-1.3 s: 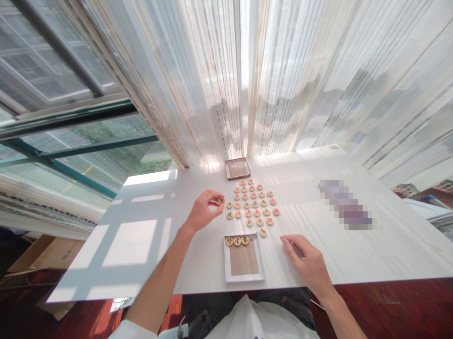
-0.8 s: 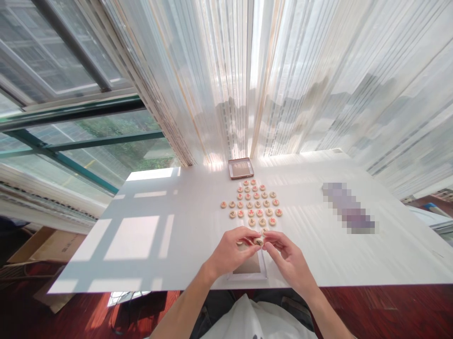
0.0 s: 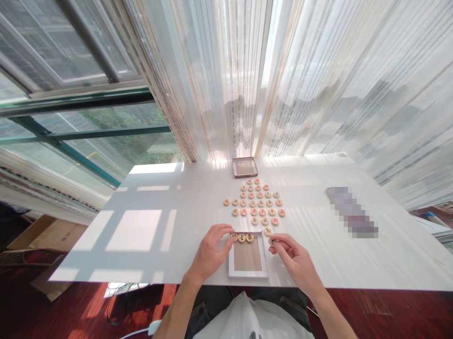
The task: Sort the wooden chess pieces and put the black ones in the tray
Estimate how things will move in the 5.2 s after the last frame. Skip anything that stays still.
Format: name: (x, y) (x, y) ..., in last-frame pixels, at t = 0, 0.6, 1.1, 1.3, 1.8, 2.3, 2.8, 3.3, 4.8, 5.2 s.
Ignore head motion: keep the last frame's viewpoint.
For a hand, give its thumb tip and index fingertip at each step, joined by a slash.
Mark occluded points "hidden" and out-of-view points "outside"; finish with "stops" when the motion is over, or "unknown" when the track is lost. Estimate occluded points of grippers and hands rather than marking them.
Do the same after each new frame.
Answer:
round wooden chess piece with black character: (272, 239) (282, 234) (281, 233) (281, 233) (282, 235) (282, 235) (270, 238) (251, 242) (242, 246) (241, 246)
right hand: (275, 243)/(270, 238) (281, 240)/(280, 230) (281, 239)/(281, 229) (282, 240)/(281, 229) (279, 241)/(280, 229) (279, 239)/(281, 231) (268, 243)/(268, 232) (250, 246)/(247, 242) (243, 247)/(241, 250) (242, 249)/(240, 252)

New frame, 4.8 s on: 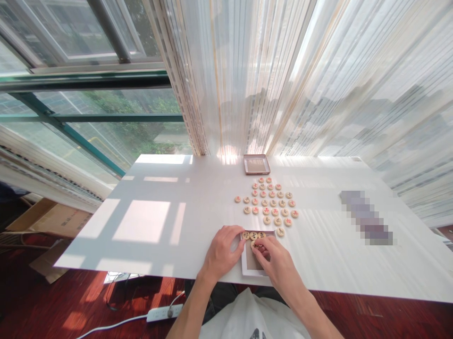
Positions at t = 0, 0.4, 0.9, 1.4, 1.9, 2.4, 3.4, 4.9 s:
round wooden chess piece with black character: (246, 210) (246, 210) (246, 210) (246, 209) (245, 209) (270, 234) (285, 237) (286, 238)
left hand: (243, 239)/(247, 231) (243, 240)/(247, 231) (240, 232)/(243, 223) (247, 212)/(250, 209) (246, 214)/(249, 209) (271, 240)/(274, 232) (240, 237)/(243, 231) (240, 237)/(243, 232)
right hand: (256, 246)/(254, 249) (256, 248)/(253, 251) (299, 245)/(296, 242) (308, 247)/(303, 245) (308, 248)/(303, 246) (294, 246)/(290, 242) (291, 239)/(286, 235) (285, 244)/(284, 232)

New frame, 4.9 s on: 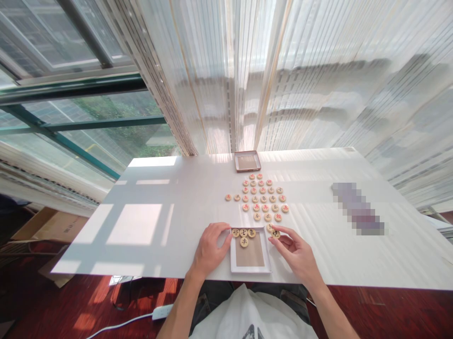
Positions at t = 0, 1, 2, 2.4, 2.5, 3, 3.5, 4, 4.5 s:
round wooden chess piece with black character: (275, 234) (275, 233) (285, 245) hidden hidden hidden hidden hidden hidden
left hand: (229, 235)/(232, 230) (229, 235)/(231, 229) (229, 235)/(232, 229) (228, 235)/(230, 229) (223, 234)/(226, 228) (221, 258)/(224, 256) (209, 254)/(212, 251) (229, 246)/(231, 238) (230, 245)/(232, 237)
right hand: (274, 240)/(274, 228) (278, 239)/(274, 227) (276, 241)/(277, 240) (273, 239)/(271, 242) (283, 237)/(280, 242) (302, 239)/(297, 244) stops

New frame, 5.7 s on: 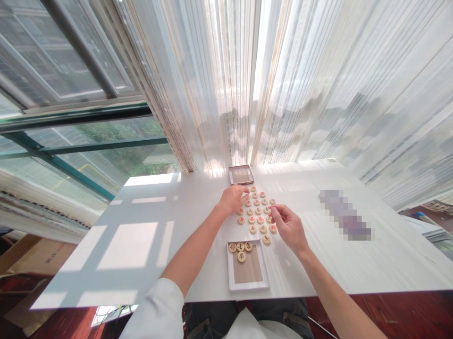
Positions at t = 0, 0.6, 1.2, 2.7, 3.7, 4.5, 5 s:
round wooden chess piece with black character: (246, 196) (248, 193) (264, 209) (272, 245) (271, 244) (263, 248) (252, 250)
left hand: (247, 196)/(248, 194) (248, 196)/(248, 195) (266, 214)/(264, 209) (228, 255)/(231, 248) stops
right hand: (273, 209)/(269, 210) (274, 205)/(271, 206) (269, 208)/(266, 207) (271, 251)/(269, 238) (271, 250)/(270, 239) (265, 251)/(264, 249) (255, 252)/(252, 247)

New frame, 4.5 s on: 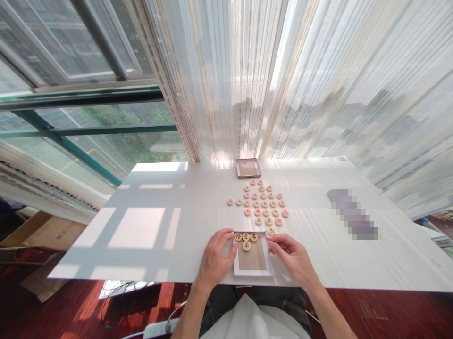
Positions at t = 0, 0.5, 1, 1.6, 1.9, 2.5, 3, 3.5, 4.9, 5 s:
round wooden chess piece with black character: (269, 239) (259, 240) (259, 240) (255, 246) stops
left hand: (234, 244)/(237, 237) (234, 243)/(237, 237) (234, 244)/(237, 237) (233, 244)/(237, 237) (233, 244)/(237, 237) (238, 241)/(238, 235) (241, 242)/(239, 231) (235, 229)/(236, 222) (246, 205)/(248, 202) (248, 205)/(251, 203)
right hand: (271, 242)/(269, 240) (262, 242)/(258, 238) (261, 241)/(257, 240) (257, 244)/(255, 247) (257, 244)/(257, 249) (259, 250)/(256, 252) (258, 249)/(254, 251) (283, 236)/(281, 233) (289, 235)/(286, 233) (289, 235)/(286, 233)

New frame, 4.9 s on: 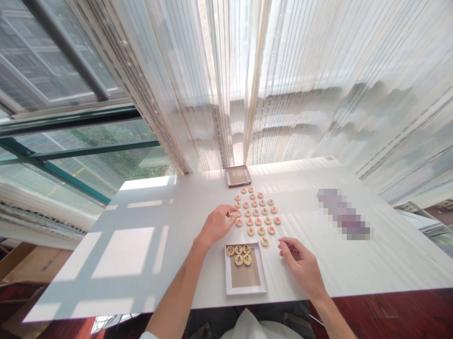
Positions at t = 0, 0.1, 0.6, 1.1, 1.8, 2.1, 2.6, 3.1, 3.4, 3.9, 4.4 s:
left hand: (236, 216)/(239, 213) (238, 216)/(241, 214) (250, 217)/(252, 218) (246, 216)/(249, 219) (238, 217)/(242, 218) (231, 231)/(234, 230) (226, 249)/(228, 243) (228, 251)/(231, 245) stops
right hand: (282, 245)/(279, 242) (282, 245)/(279, 242) (284, 244)/(281, 241) (282, 244)/(279, 242) (273, 245)/(268, 240) (269, 248)/(263, 245) (275, 249)/(271, 234) (266, 248)/(262, 238) (266, 247)/(262, 235) (264, 249)/(263, 241) (265, 250)/(261, 239)

